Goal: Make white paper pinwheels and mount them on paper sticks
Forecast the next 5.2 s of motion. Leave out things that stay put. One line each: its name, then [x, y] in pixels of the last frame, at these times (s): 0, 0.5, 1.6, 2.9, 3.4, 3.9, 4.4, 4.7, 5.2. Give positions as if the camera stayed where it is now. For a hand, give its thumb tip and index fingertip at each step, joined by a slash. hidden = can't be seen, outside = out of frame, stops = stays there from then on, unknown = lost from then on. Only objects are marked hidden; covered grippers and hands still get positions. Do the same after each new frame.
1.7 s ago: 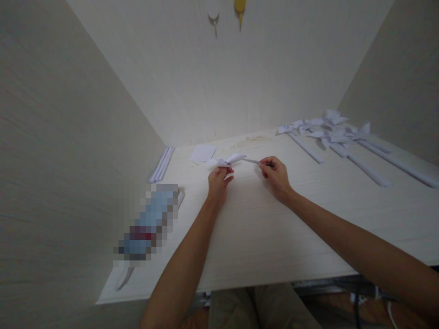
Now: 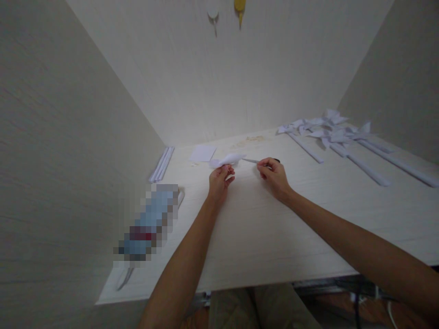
white paper pinwheel head: [227, 161] [225, 165] [249, 172] [254, 167] [253, 166] [254, 166] [267, 156] [262, 161] [261, 164]
rolled white paper stick: hidden hidden hidden hidden [165, 156] [192, 163] [229, 173] [232, 179] [231, 199]
left hand: [229, 165]/[230, 168] [231, 169]/[231, 169] [246, 177]/[247, 176] [170, 168]/[171, 168] [167, 172]/[166, 171] unknown
right hand: [258, 167]/[259, 167] [257, 166]/[259, 166] [251, 173]/[249, 171] [251, 169]/[252, 165] [250, 169]/[250, 164] [252, 169]/[253, 164] [264, 157]/[267, 158] [259, 162]/[261, 161] [258, 166]/[260, 164]

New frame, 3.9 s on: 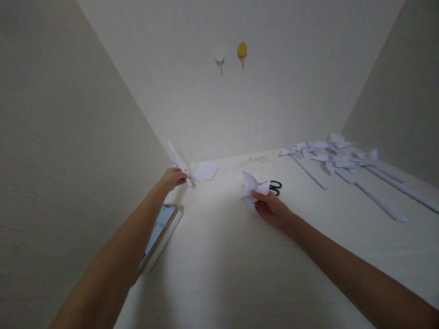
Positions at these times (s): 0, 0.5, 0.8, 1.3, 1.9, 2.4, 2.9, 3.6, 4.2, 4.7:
white paper pinwheel head: [253, 190] [266, 181] [261, 185] [260, 188] [260, 189] [256, 190] stops
rolled white paper stick: [194, 182] [228, 195] [230, 202] [229, 223] [223, 231] [221, 233] stops
right hand: [251, 193]/[253, 188] [263, 182]/[267, 182] [257, 187]/[261, 186] [257, 190]/[260, 188] [258, 191]/[260, 188] [254, 194]/[254, 189] stops

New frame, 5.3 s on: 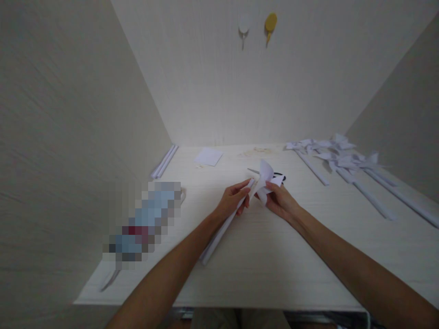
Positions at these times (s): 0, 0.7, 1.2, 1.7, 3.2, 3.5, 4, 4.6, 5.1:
white paper pinwheel head: [265, 180] [263, 182] [260, 182] hidden [256, 182] [256, 182] [254, 178] stops
left hand: [251, 187]/[253, 179] [251, 188]/[254, 180] [251, 188]/[254, 180] [253, 187]/[252, 192] [259, 192]/[253, 199] [259, 191]/[252, 200] [252, 187]/[248, 193] [250, 185]/[247, 189] [249, 185]/[245, 188]

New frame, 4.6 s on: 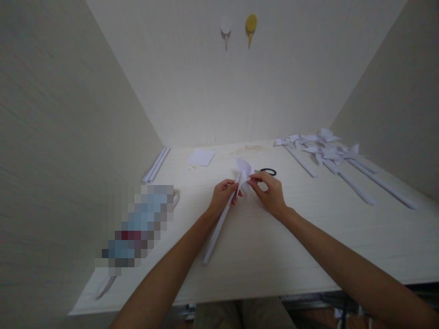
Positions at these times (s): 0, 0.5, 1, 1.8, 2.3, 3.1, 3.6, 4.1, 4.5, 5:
white paper pinwheel head: [244, 175] [244, 175] [244, 176] [246, 182] [247, 184] [233, 171] [213, 163] [224, 157] [216, 154] [213, 158]
rolled white paper stick: [222, 219] [223, 219] [223, 219] [223, 223] [223, 225] [220, 219] [217, 211] [223, 203] [228, 198] [234, 197]
left hand: [240, 183]/[238, 186] [240, 183]/[237, 186] [242, 183]/[238, 187] [246, 187]/[238, 192] [246, 187]/[238, 193] [230, 178]/[229, 186] [217, 172]/[217, 177] [228, 177]/[228, 182] [228, 179]/[227, 177] [231, 179]/[228, 177]
right hand: [250, 182]/[250, 181] [253, 181]/[250, 184] [251, 182]/[249, 182] [252, 185]/[254, 192] [253, 186]/[253, 193] [250, 188]/[251, 194] [225, 233]/[214, 223] [229, 215]/[222, 212] [231, 207]/[236, 205] [236, 198]/[237, 199]

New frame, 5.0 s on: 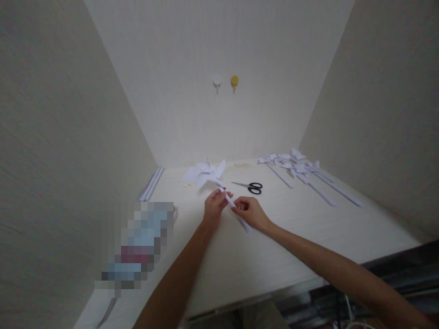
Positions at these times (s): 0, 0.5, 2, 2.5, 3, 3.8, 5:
white paper pinwheel head: [212, 175] [256, 160] hidden [281, 167] stops
rolled white paper stick: [233, 206] [278, 183] hidden [302, 186] [306, 190] stops
left hand: [228, 192]/[225, 190] [224, 192]/[225, 191] [226, 194]/[226, 193] [226, 194]/[227, 193] [227, 196]/[226, 200] [238, 206]/[236, 207] [242, 207]/[240, 209]
right hand: [233, 209]/[233, 210] [279, 187]/[280, 189] unknown

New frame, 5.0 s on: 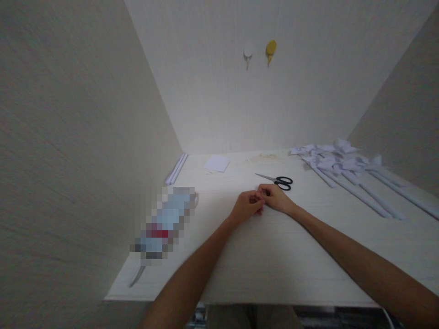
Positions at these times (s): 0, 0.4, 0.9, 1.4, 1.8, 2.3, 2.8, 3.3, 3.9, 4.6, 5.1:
white square paper sheet: [217, 164] [217, 164] [217, 164] [219, 163] [220, 162] [220, 161] [220, 160] [220, 161] [225, 147] [256, 176] [255, 179]
left hand: [266, 201]/[263, 203] [262, 200]/[261, 201] [225, 165]/[224, 163] [225, 169]/[216, 168] [224, 169]/[216, 167] [222, 169]/[215, 168] [222, 168]/[216, 167] [218, 164]/[217, 164] [223, 146]/[222, 149] [250, 187]/[250, 187] [239, 189]/[249, 182]
right hand: [256, 196]/[260, 199] [256, 193]/[260, 198] [254, 193]/[261, 197] [254, 193]/[260, 196] [254, 193]/[260, 197] [254, 193]/[260, 197] [254, 193]/[260, 197] [254, 193]/[259, 197] [254, 192]/[260, 196] [262, 184]/[259, 180] [261, 182]/[258, 179]

